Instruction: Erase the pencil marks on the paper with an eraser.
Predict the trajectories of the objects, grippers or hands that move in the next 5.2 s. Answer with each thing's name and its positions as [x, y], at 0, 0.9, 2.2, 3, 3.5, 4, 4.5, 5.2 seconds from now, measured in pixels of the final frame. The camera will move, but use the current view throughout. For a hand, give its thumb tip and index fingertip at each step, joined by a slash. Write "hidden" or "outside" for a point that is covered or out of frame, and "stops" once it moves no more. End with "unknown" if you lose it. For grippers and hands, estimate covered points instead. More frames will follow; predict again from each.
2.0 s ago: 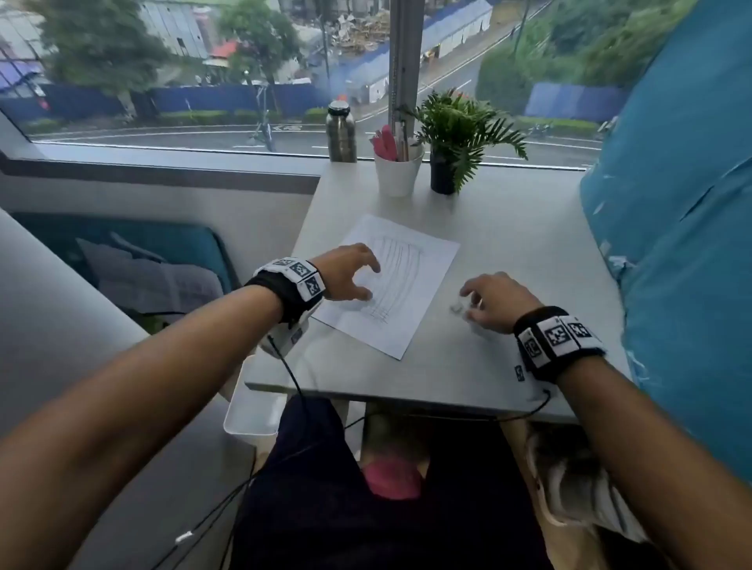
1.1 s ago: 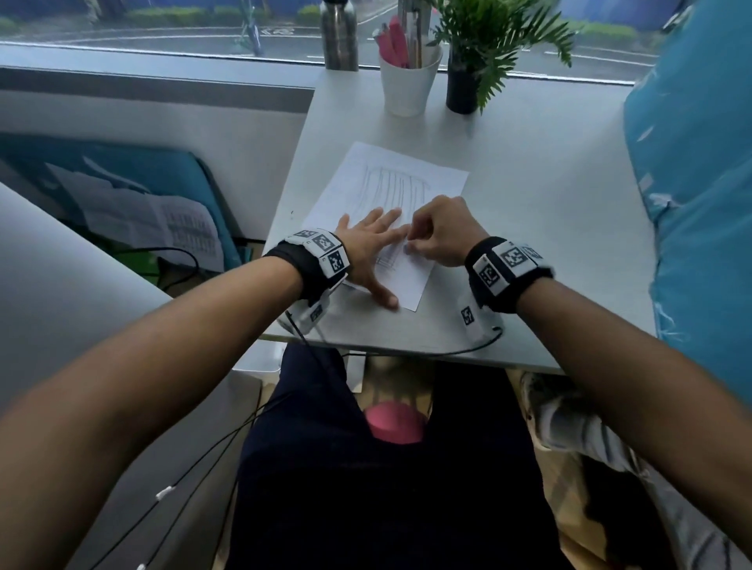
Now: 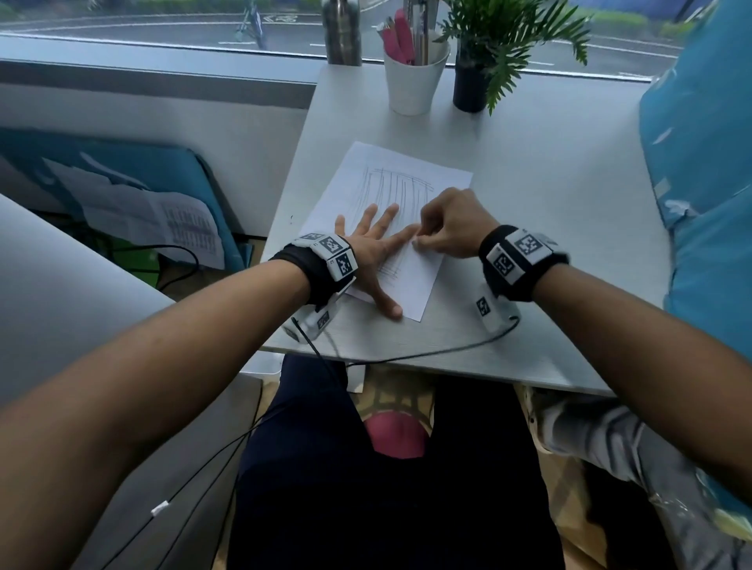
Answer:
small white eraser: [416, 241] [403, 272] [395, 282] [398, 273] [394, 274] [391, 274] [392, 270] [379, 283]
left hand: [398, 319]/[413, 223] [394, 306]/[410, 227] [392, 311]/[410, 227] [391, 313]/[408, 229] [392, 314]/[408, 230] [393, 316]/[407, 230] [393, 313]/[407, 228] [393, 313]/[397, 217]
right hand: [420, 243]/[426, 243] [406, 274]/[409, 275] [403, 279]/[402, 278] [403, 271]/[402, 267] [400, 274]/[400, 270] [397, 272]/[397, 268] [395, 267]/[396, 264] [387, 278]/[387, 276]

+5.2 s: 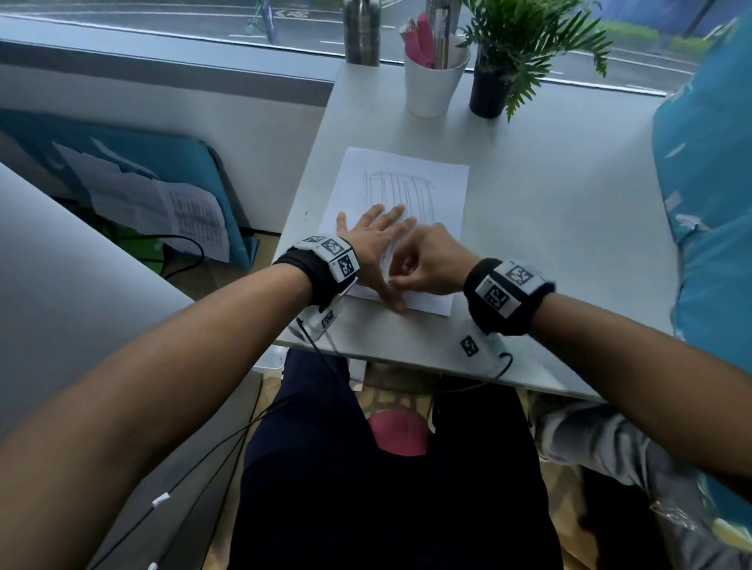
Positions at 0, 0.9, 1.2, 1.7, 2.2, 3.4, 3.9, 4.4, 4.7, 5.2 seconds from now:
small white eraser: [391, 282] [410, 254] [437, 247] [433, 265] [429, 278] [430, 275] [419, 291] [444, 250] [444, 247] [416, 291]
left hand: [404, 313]/[411, 218] [408, 309]/[411, 216] [410, 289]/[413, 224] [397, 306]/[433, 229] [397, 307]/[435, 228] [398, 316]/[435, 230] stops
right hand: [399, 278]/[399, 276] [408, 259]/[410, 254] [439, 247]/[442, 243] [437, 264]/[438, 262] [436, 277]/[435, 276] [433, 278]/[435, 275] [428, 291]/[427, 290] [446, 250]/[448, 248] [447, 247]/[448, 244] [426, 295]/[427, 292]

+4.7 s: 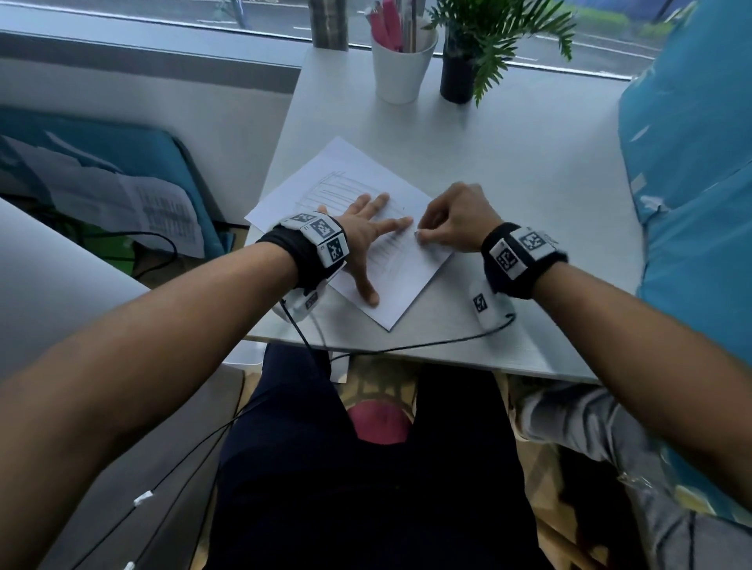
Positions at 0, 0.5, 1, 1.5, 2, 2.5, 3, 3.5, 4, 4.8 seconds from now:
small white eraser: [417, 235] [390, 280] [414, 242] [417, 241] [387, 280] [416, 237] [386, 282] [406, 237] [386, 273] [412, 222]
right hand: [420, 235]/[421, 232] [400, 283]/[401, 280] [419, 241]/[420, 238] [418, 243]/[421, 239] [395, 281]/[397, 280] [417, 240]/[421, 237] [393, 285]/[395, 283] [410, 237]/[414, 235] [395, 278]/[397, 276] [414, 223]/[418, 223]

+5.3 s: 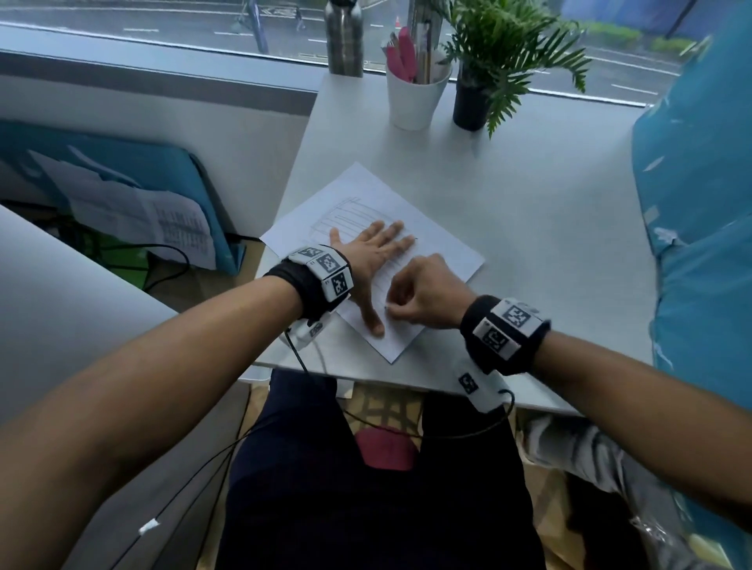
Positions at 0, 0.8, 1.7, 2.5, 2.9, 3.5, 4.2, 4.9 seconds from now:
white paper sheet with pencil drawing: [372, 256] [372, 256] [372, 256] [372, 256] [367, 248] [369, 249] [384, 240] [388, 244]
small white eraser: [388, 309] [399, 284] [398, 285] [400, 305] [444, 263] [428, 244] [418, 262] [414, 260]
left hand: [379, 337]/[408, 235] [377, 339]/[407, 236] [378, 338]/[407, 235] [376, 339]/[414, 241] [411, 310]/[418, 245] [405, 309]/[419, 226] [402, 321]/[412, 235] [396, 323]/[416, 236]
right hand: [398, 310]/[402, 311] [404, 283]/[409, 282] [403, 285]/[407, 285] [404, 305]/[408, 303] [447, 263]/[447, 261] [430, 245]/[428, 241] [423, 263]/[420, 259] [419, 260]/[417, 258]

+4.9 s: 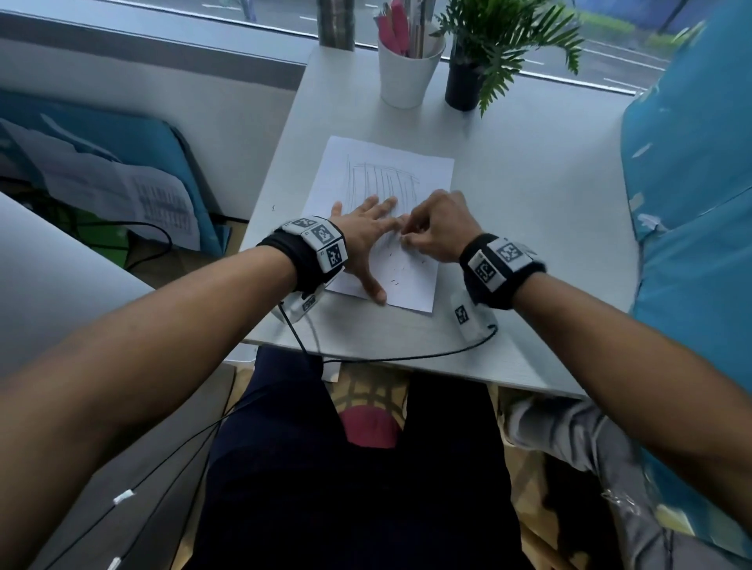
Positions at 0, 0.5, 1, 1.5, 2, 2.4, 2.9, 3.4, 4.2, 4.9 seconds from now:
small white eraser: [402, 239] [389, 280] [408, 263] [412, 244] [395, 272] [397, 265] [403, 251] [393, 261] [392, 253] [381, 265]
left hand: [383, 302]/[404, 216] [382, 304]/[405, 214] [379, 301]/[411, 221] [372, 305]/[413, 219] stops
right hand: [407, 239]/[405, 237] [396, 281]/[394, 279] [411, 262]/[410, 259] [414, 246]/[412, 243] [403, 269]/[402, 268] [404, 265]/[403, 264] [404, 253]/[403, 252] [399, 257]/[398, 260] [396, 250]/[398, 253] [390, 259]/[391, 264]

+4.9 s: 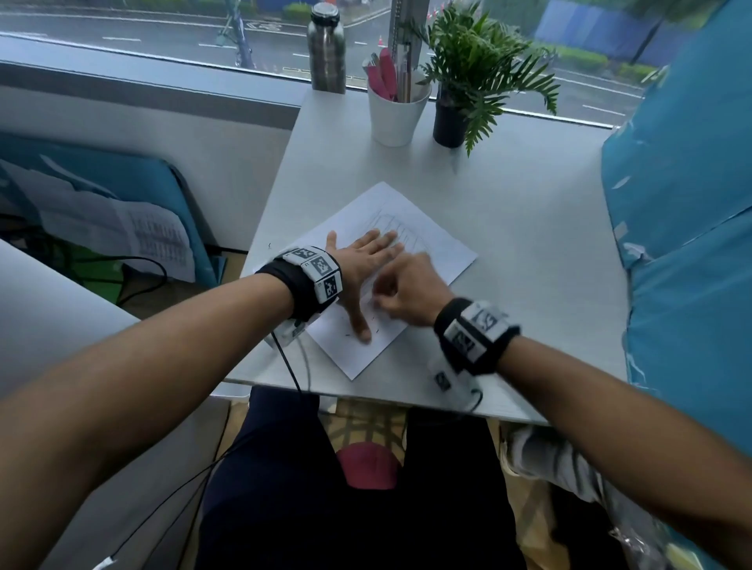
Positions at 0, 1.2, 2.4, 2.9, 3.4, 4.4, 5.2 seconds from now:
small white eraser: [376, 302] [399, 265] [369, 301] [392, 256] [358, 308] [360, 301] [373, 275]
left hand: [368, 343]/[397, 240] [365, 342]/[391, 249] [368, 343]/[385, 242] [368, 342]/[385, 241] [369, 341]/[380, 238] stops
right hand: [385, 296]/[385, 300] [400, 265]/[401, 266] [378, 302]/[379, 303] [392, 254]/[395, 256] [368, 306]/[371, 310] [368, 298]/[367, 301] [378, 273]/[379, 277]

